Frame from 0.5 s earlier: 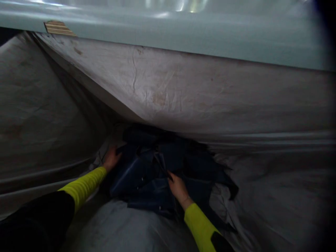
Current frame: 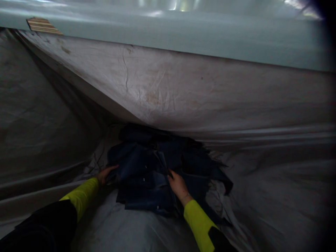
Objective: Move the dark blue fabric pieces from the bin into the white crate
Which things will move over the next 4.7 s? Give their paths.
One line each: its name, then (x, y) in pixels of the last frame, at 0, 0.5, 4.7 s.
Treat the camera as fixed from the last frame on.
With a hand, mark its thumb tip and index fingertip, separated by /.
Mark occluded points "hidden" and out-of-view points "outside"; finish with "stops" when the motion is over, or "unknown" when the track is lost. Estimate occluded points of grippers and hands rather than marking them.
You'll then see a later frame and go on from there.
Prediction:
bundle of dark blue fabric pieces: (158, 175) (197, 189) (163, 174)
left hand: (119, 166)/(120, 171) (159, 179)/(159, 162) (134, 167)/(128, 165)
right hand: (168, 177)/(166, 169) (266, 180)/(244, 169) unknown

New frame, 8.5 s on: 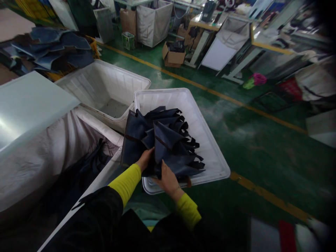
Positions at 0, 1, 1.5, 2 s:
bundle of dark blue fabric pieces: (159, 146) (158, 140) (160, 143) (174, 142)
left hand: (156, 148)/(158, 150) (147, 155)/(148, 150) (130, 149)/(129, 147) (143, 149)/(145, 147)
right hand: (155, 176)/(163, 161) (165, 140)/(170, 144) unknown

